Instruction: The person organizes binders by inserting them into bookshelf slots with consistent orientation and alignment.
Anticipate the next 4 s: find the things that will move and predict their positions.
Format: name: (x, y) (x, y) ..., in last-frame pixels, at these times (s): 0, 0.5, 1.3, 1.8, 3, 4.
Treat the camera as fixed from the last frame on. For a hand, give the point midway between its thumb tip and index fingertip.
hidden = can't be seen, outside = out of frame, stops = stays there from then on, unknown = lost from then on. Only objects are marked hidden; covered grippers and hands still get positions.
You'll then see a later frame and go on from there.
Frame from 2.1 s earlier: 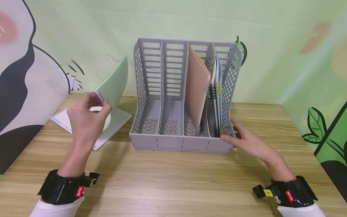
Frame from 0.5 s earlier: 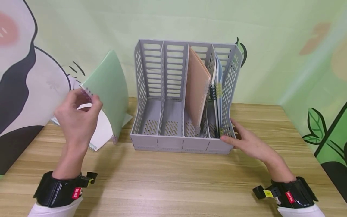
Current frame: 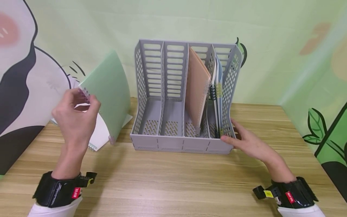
left hand: (94, 95) (90, 94) (86, 93) (91, 96) (97, 97) (100, 98)

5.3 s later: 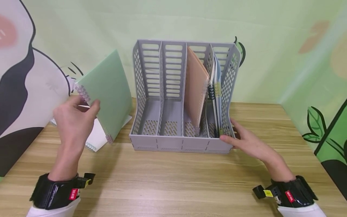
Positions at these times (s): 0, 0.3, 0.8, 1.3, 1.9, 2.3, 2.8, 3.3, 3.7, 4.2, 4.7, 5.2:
green spiral notebook: (108, 94) (108, 94) (107, 95) (108, 94) (110, 92) (109, 91) (107, 90) (103, 88) (99, 87) (94, 85) (89, 82) (91, 81)
left hand: (100, 99) (99, 100) (98, 100) (98, 98) (98, 96) (99, 96) (96, 95) (91, 96) (86, 94) (82, 92) (74, 91) (77, 93)

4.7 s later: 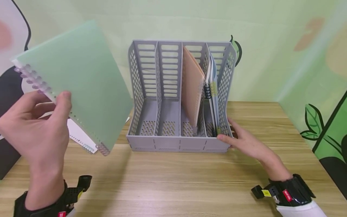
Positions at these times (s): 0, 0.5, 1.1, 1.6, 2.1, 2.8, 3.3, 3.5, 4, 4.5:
green spiral notebook: (84, 83) (86, 82) (99, 84) (109, 85) (124, 84) (138, 82) (146, 77) (148, 77) (150, 76) (153, 77)
left hand: (69, 93) (71, 94) (83, 95) (90, 97) (105, 94) (120, 95) (128, 91) (130, 90) (131, 87) (133, 85)

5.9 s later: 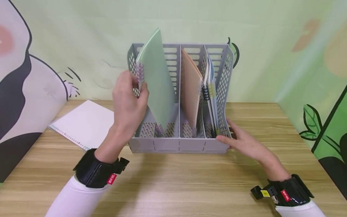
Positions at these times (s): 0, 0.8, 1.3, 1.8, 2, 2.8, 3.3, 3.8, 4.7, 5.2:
green spiral notebook: (157, 81) (160, 84) (161, 85) (160, 87) (161, 88) (163, 89) (165, 90) (169, 91) (171, 92) (172, 92)
left hand: (143, 87) (147, 89) (149, 91) (150, 89) (152, 89) (155, 91) (158, 94) (160, 94) (171, 97) (172, 96)

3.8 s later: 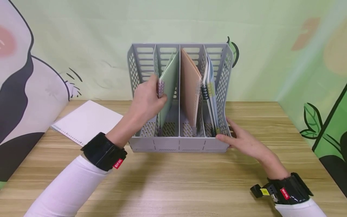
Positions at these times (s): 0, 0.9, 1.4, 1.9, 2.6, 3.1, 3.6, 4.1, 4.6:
left hand: (160, 94) (170, 96) (171, 95) (162, 94) (147, 98) (135, 101) (127, 109) (121, 117) (115, 125)

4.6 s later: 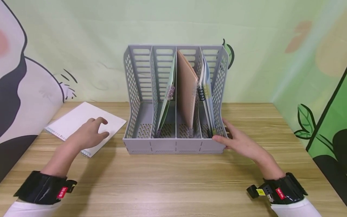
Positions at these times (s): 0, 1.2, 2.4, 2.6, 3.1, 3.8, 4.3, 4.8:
left hand: (111, 126) (98, 140) (105, 142) (106, 143) (108, 141) (113, 138) stops

